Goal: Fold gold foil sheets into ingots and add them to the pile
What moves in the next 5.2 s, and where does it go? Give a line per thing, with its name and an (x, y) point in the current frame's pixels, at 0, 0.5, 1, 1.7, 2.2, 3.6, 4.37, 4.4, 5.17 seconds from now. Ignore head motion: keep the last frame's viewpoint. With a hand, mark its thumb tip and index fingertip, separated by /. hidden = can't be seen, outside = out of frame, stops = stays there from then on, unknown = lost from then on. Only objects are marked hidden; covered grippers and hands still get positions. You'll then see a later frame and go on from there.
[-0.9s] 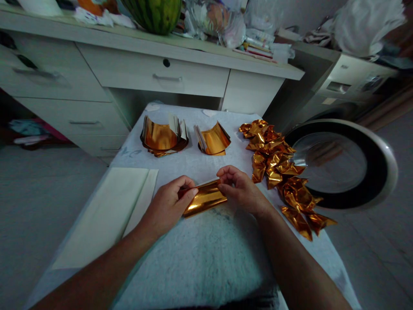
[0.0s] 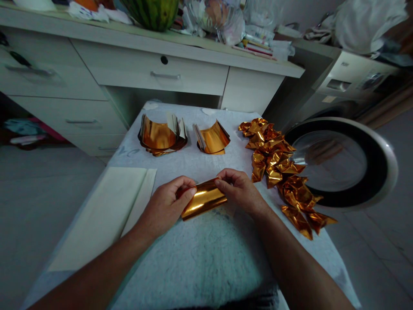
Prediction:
left hand: (195, 189)/(196, 193) (195, 190)/(195, 193) (195, 191)/(194, 195) (195, 191)/(195, 195) (193, 194)/(195, 196) (206, 215)/(212, 208) (202, 249)/(205, 216) (202, 250)/(204, 217) (191, 246)/(193, 227)
right hand: (213, 182)/(218, 186) (214, 181)/(218, 187) (213, 181)/(218, 187) (213, 181)/(217, 187) (213, 184)/(215, 191) (213, 186)/(209, 189) (214, 196)/(210, 189) (214, 196)/(210, 189) (204, 212)/(209, 189)

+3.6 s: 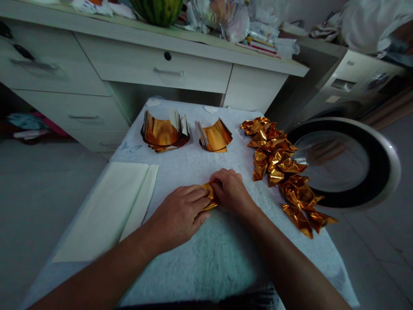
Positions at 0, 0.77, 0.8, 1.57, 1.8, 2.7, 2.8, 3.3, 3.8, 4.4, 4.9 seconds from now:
left hand: (208, 212)/(214, 205) (203, 245)/(207, 213) (202, 246)/(205, 214) (193, 241)/(195, 223) (190, 241)/(195, 225) (194, 227)/(195, 223) (197, 223)/(197, 221) (193, 217)/(195, 220) (194, 209)/(194, 214) (185, 210)/(183, 216) (197, 205)/(194, 213)
right hand: (215, 183)/(211, 186) (216, 193)/(211, 186) (216, 193)/(211, 186) (206, 209)/(210, 186) (217, 205)/(211, 185) (232, 193)/(230, 187) (225, 200)/(226, 200) (215, 211)/(214, 208) (216, 203)/(213, 205) (219, 196)/(218, 202) (219, 201)/(217, 203)

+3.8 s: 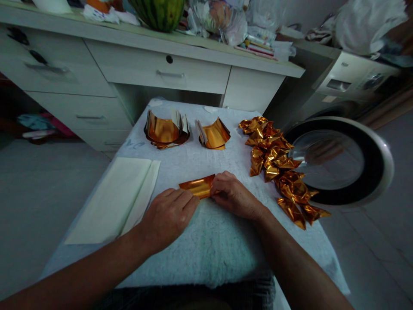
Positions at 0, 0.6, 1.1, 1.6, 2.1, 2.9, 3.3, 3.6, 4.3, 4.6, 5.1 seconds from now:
left hand: (193, 200)/(193, 206) (184, 201)/(183, 207) (196, 198)/(193, 205) (197, 196)/(196, 201) (196, 193)/(195, 199) (195, 193)/(190, 199) stops
right hand: (214, 196)/(211, 198) (216, 190)/(216, 195) (217, 195)/(215, 196) (219, 191)/(218, 192) (220, 186)/(220, 191) (218, 188)/(220, 191) (218, 187)/(220, 190) (218, 186)/(221, 190) (219, 188)/(223, 189) (217, 187)/(210, 188) (214, 188)/(215, 188)

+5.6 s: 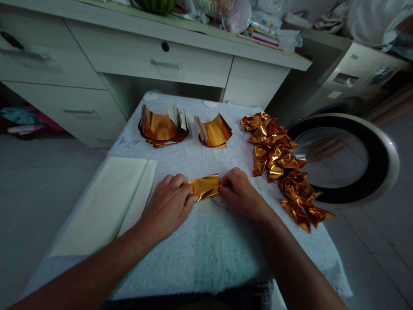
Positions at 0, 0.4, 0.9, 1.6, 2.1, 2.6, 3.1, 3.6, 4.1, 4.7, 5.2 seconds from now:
left hand: (195, 196)/(190, 201) (196, 195)/(191, 201) (194, 196)/(190, 201) (194, 195)/(190, 201) (192, 196)/(189, 201) (183, 200)/(185, 198) (181, 210)/(191, 208) (178, 213)/(196, 203) (184, 212)/(197, 207) (198, 199)/(203, 196) (197, 198)/(204, 195)
right hand: (222, 188)/(222, 189) (221, 188)/(220, 191) (220, 187)/(221, 192) (220, 187)/(224, 187) (210, 191)/(208, 195) (195, 196)/(207, 191) (201, 195)/(207, 186) (211, 191)/(218, 175) (231, 183)/(237, 170) (231, 178)/(229, 179) (218, 198)/(215, 191)

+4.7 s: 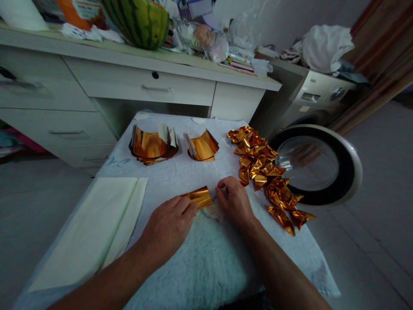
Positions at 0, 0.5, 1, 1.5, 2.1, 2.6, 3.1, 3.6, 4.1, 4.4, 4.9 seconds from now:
gold foil sheet with white backing: (197, 198) (196, 199) (194, 200) (193, 200) (197, 204) (196, 199) (199, 201) (190, 185) (194, 195) (194, 204) (198, 209)
left hand: (189, 213)/(194, 210) (188, 212)/(194, 208) (186, 209)/(192, 197) (184, 210)/(188, 189) (184, 198)/(183, 187) (176, 189)/(177, 179) (194, 213)/(200, 198) (187, 195)/(188, 188) (182, 197)/(175, 177) (182, 201)/(181, 190) (184, 209)/(199, 208)
right hand: (220, 189)/(218, 190) (208, 210)/(205, 204) (205, 203)/(204, 187) (210, 199)/(210, 199) (211, 194)/(213, 199) (213, 189)/(216, 193) (212, 193)/(210, 193) (196, 213)/(188, 199) (210, 187)/(212, 194) (208, 192)/(210, 189) (209, 196)/(210, 189)

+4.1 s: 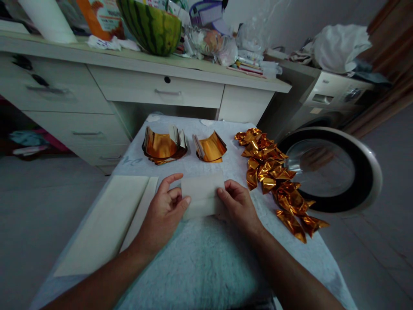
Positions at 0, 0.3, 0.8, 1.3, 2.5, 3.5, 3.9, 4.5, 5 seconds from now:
gold foil sheet with white backing: (203, 195) (201, 204) (206, 209) (206, 210) (208, 207) (205, 210) (203, 207) stops
left hand: (191, 196)/(184, 177) (190, 200)/(189, 190) (192, 209)/(206, 209) (190, 213)/(210, 207) (199, 215)/(211, 208) (197, 216)/(210, 209) (188, 216)/(200, 205) (194, 208)/(197, 193) (191, 207)/(197, 191)
right hand: (219, 188)/(220, 195) (215, 193)/(217, 190) (216, 197)/(217, 190) (231, 207)/(218, 205) (226, 220)/(217, 201) (218, 219)/(216, 218) (217, 208)/(216, 209) (213, 199)/(214, 200) (211, 202)/(210, 196)

